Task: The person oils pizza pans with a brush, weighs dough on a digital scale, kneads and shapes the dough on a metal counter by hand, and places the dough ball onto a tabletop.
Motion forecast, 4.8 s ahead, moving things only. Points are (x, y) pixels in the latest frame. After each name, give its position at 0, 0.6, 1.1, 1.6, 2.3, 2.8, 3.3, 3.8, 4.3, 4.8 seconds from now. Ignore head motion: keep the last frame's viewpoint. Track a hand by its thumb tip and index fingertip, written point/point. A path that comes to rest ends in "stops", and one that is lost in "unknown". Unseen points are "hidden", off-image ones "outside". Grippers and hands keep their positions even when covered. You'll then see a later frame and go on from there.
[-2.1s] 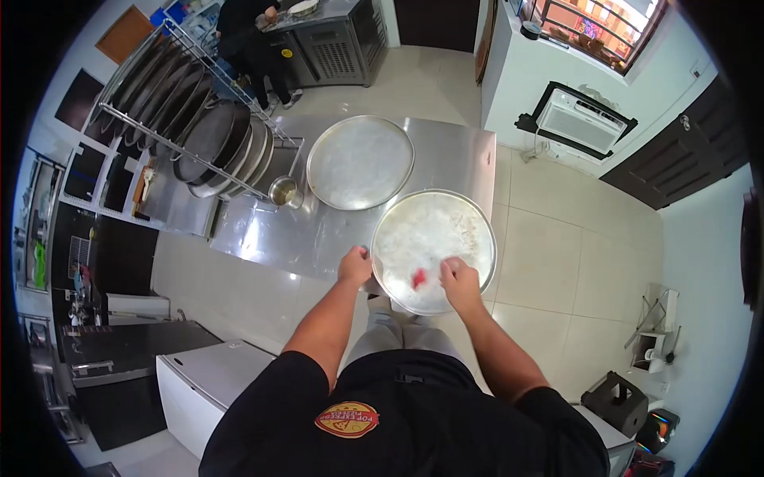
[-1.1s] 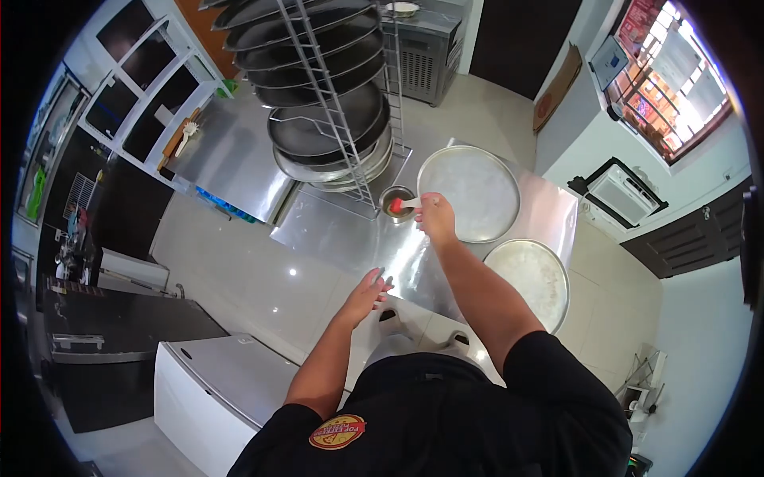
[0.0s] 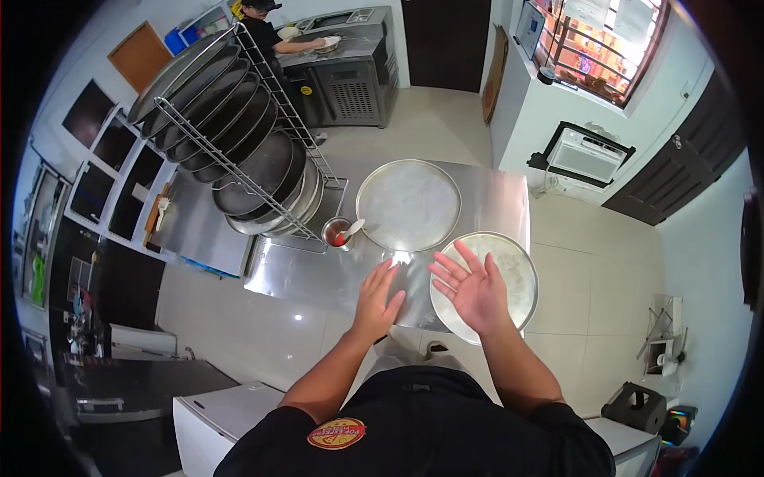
left hand: (403, 295)/(397, 267) (376, 323)/(360, 296) (292, 391)/(270, 375) (240, 452)/(221, 446) outside outside outside outside outside outside
right hand: (489, 252)/(451, 245) (427, 290)/(386, 303) (299, 363)/(284, 372) (225, 437)/(230, 452) outside outside outside outside stops

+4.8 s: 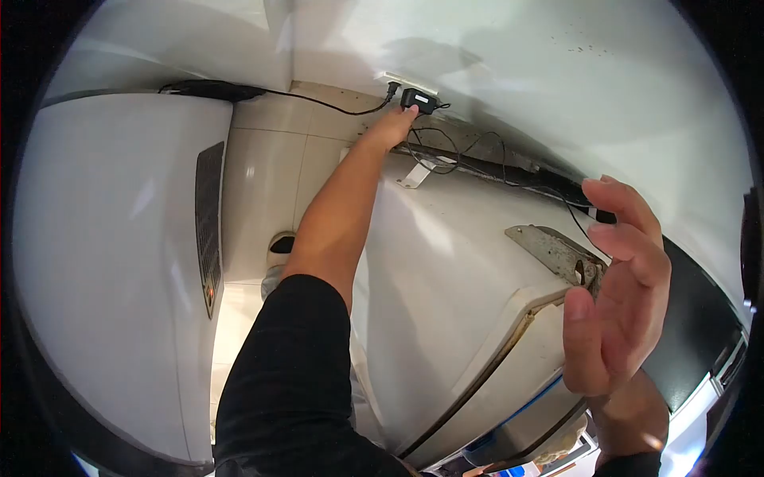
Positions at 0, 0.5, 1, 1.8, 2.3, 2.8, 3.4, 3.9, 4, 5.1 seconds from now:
black power adapter: (419, 101) (418, 101) (414, 109) (368, 473) outside (643, 466) (620, 427) outside outside hidden
left hand: (418, 104)/(407, 114) (414, 101)/(409, 105) (410, 110)/(406, 111) (308, 389)/(287, 329) (432, 433)/(403, 402) (628, 414)/(654, 374) (615, 391)/(627, 369) outside outside (541, 449)/(543, 449)
right hand: (582, 294)/(596, 225) (567, 302)/(597, 227) (569, 303)/(598, 225) (614, 269)/(594, 229) (700, 272)/(680, 215) outside/(625, 462) outside outside outside (525, 461)/(533, 453)

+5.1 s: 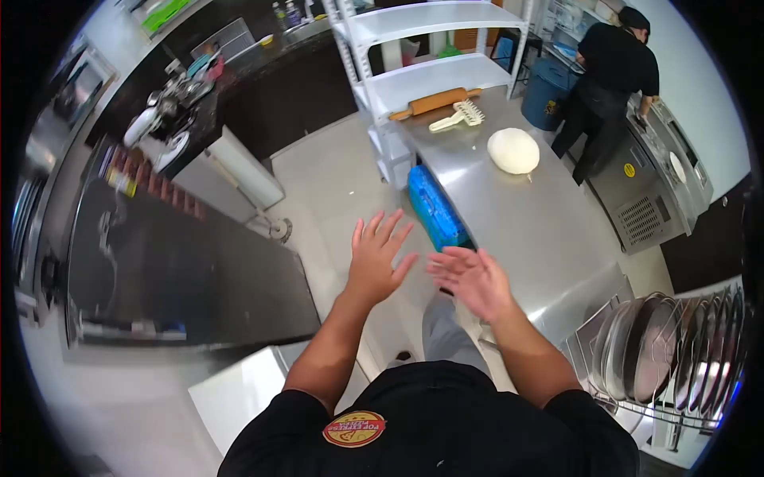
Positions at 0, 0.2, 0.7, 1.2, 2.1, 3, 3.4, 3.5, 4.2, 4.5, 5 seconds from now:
large dough ball: (513, 150) (513, 150) (513, 150) (539, 165) (552, 214) (564, 206) (560, 206) (562, 204) (560, 204) (560, 205) (553, 200)
left hand: (414, 259)/(415, 233) (437, 208)/(444, 192) (499, 134)/(499, 134) (547, 159)/(542, 164) (570, 206)/(569, 206) (577, 196)/(574, 197) (560, 179)/(561, 182) (553, 178)/(556, 182) (578, 188)/(578, 188) (568, 182)/(568, 184) (567, 188)/(563, 196)
right hand: (480, 247)/(447, 245) (526, 195)/(513, 197) (546, 161)/(543, 163) (554, 201)/(549, 199) (563, 216)/(566, 216) (578, 207)/(583, 206) (581, 209)/(587, 213) (581, 193)/(585, 196) (578, 198)/(581, 201) (587, 217)/(593, 220) (577, 191)/(573, 192)

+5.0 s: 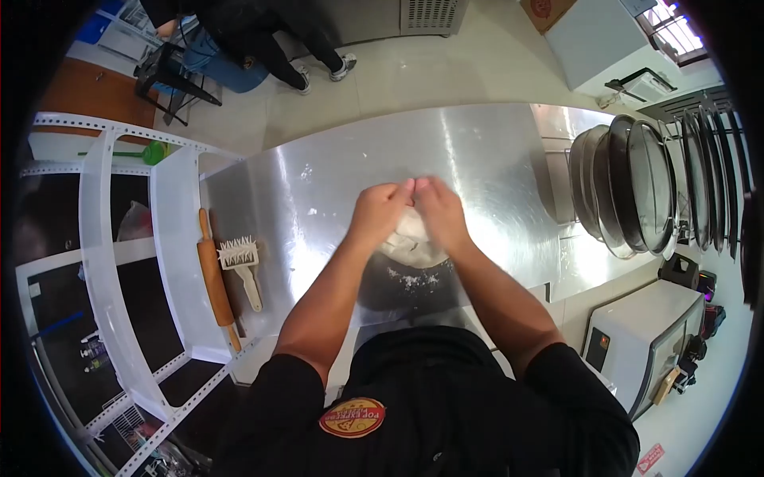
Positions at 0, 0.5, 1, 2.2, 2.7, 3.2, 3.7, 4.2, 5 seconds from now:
large dough ball: (413, 234) (408, 175) (411, 197) (416, 178) (407, 207) (417, 171) (407, 229) (389, 171) (397, 218)
left hand: (402, 192)/(407, 195) (388, 149)/(384, 148) (376, 202)/(365, 185) (368, 188)/(363, 177) (425, 200)/(419, 194) (382, 152)/(381, 146) (386, 181)/(389, 176) (383, 156)/(381, 150) (385, 178)/(395, 189)
right hand: (423, 199)/(417, 197) (408, 161)/(410, 149) (413, 171)/(413, 156) (427, 152)/(431, 143) (426, 208)/(424, 210) (458, 167)/(465, 152) (422, 184)/(413, 193) (400, 167)/(402, 159) (399, 174)/(396, 174)

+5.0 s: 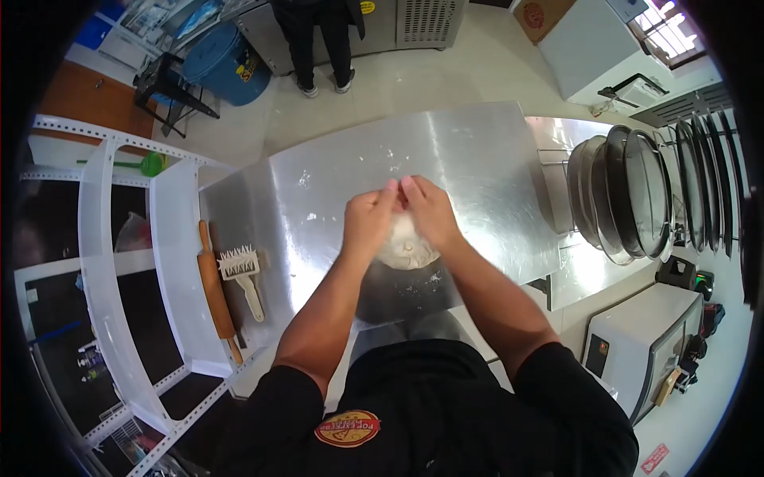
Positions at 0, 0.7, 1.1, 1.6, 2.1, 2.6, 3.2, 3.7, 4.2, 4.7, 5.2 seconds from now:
large dough ball: (405, 235) (398, 199) (399, 220) (391, 217) (399, 265) (392, 266) (396, 260) stops
left hand: (387, 194)/(397, 205) (366, 162)/(368, 160) (360, 197)/(352, 183) (381, 182)/(380, 176) (345, 257)/(349, 249) (347, 254)/(368, 239) (350, 265)/(340, 250) (350, 280)/(345, 267) (337, 293)/(337, 278) (358, 315)/(361, 302) (514, 333)/(521, 330)
right hand: (401, 190)/(397, 190) (440, 167)/(447, 151) (405, 174)/(397, 171) (389, 191)/(392, 190) (453, 239)/(445, 231) (419, 218)/(389, 226) (451, 107)/(462, 98) (466, 131)/(479, 125) (488, 256)/(505, 237) (488, 286)/(503, 276) (564, 303)/(575, 310)

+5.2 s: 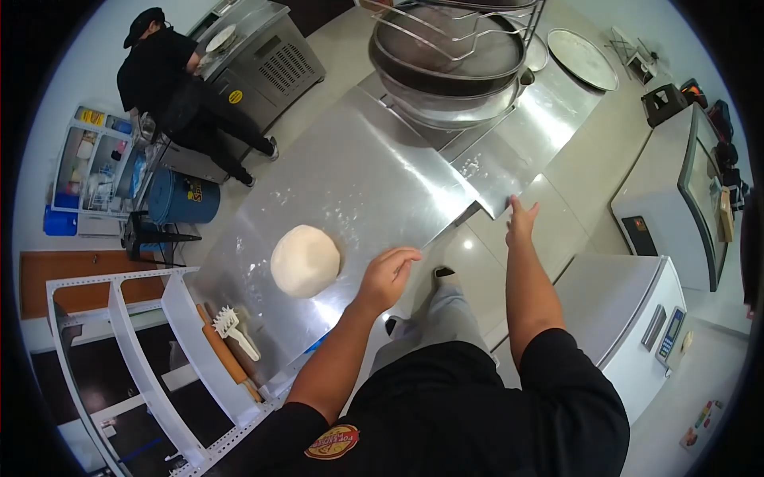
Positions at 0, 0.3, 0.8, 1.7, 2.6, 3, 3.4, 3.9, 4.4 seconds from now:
large dough ball: (306, 261) (306, 261) (306, 261) (304, 260) (313, 260) (477, 297) (607, 369) (635, 417) (652, 403)
left hand: (406, 260)/(414, 253) (448, 240)/(453, 234) (393, 240)/(398, 233) (279, 257)/(276, 241) (259, 257)/(288, 233) (449, 248)/(508, 270) (652, 348)/(637, 346) (671, 400)/(658, 412) (678, 406)/(673, 408)
right hand: (507, 202)/(532, 201) (492, 198)/(518, 186) (497, 197)/(502, 184) (294, 248)/(300, 227) (340, 218)/(321, 224) (558, 300)/(517, 269) (631, 401)/(634, 373) (635, 456)/(646, 433) (660, 423)/(663, 410)

